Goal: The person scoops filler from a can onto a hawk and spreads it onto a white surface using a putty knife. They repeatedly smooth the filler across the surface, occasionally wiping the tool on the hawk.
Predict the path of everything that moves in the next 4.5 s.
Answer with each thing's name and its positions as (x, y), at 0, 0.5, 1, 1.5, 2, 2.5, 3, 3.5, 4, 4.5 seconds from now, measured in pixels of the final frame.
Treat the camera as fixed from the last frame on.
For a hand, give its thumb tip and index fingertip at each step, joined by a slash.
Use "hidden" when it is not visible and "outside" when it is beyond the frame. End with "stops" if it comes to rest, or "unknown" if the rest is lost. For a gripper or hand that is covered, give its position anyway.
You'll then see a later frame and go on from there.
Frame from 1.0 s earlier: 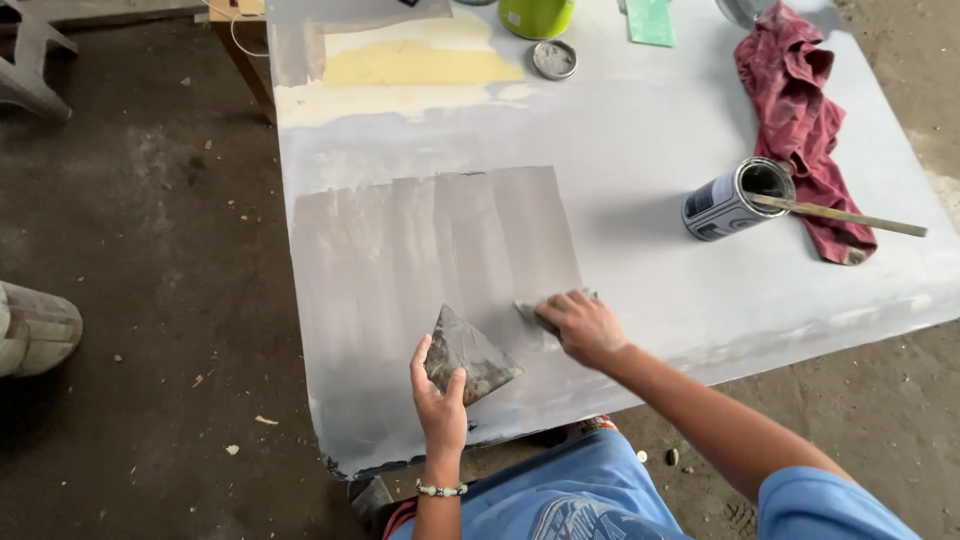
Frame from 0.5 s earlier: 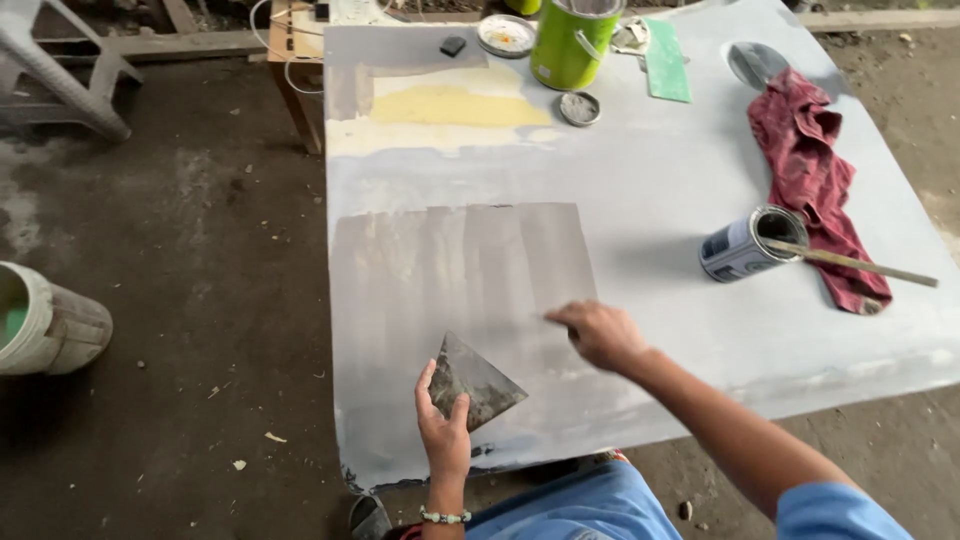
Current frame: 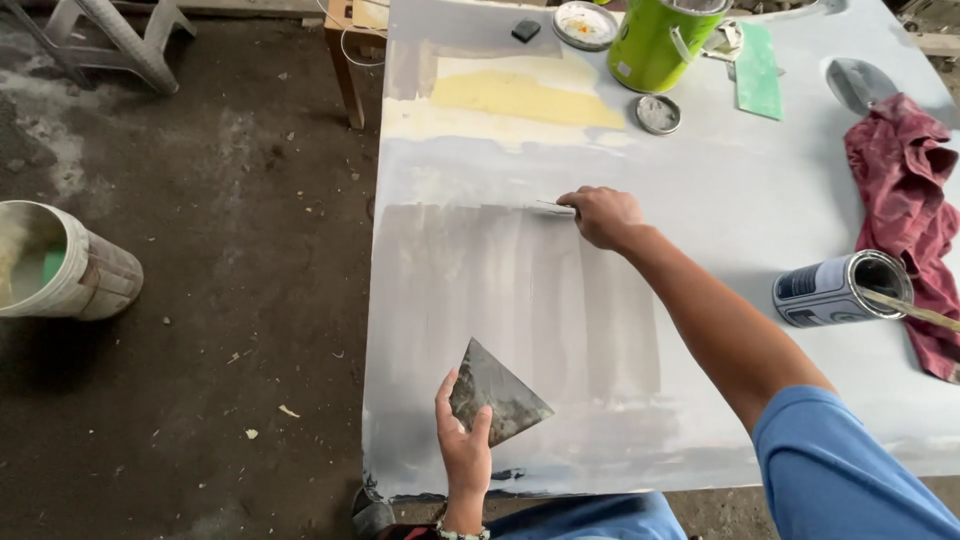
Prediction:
triangular metal hawk: (495, 396) (493, 382) (502, 404) (494, 421) (470, 400) (460, 396) (451, 401) (448, 420) (496, 410) (527, 404)
small metal putty knife: (557, 208) (556, 213) (560, 303) (561, 408) (529, 221) (514, 212) (506, 275) (517, 400) (586, 253) (573, 224)
left hand: (486, 407)/(457, 371) (484, 394)/(455, 357) (491, 413)/(464, 373) (485, 431)/(456, 389) (461, 411)/(432, 375) (451, 408)/(423, 372) (442, 410)/(418, 372) (441, 431)/(412, 388) (487, 420)/(459, 380) (519, 416)/(488, 379)
right hand: (583, 211)/(560, 204) (580, 221)/(558, 211) (586, 318)/(566, 301) (586, 420)/(565, 404) (553, 229)/(529, 220) (539, 216)/(516, 209) (529, 288)/(508, 273) (537, 412)/(516, 394) (618, 269)/(584, 256) (600, 228)/(577, 221)

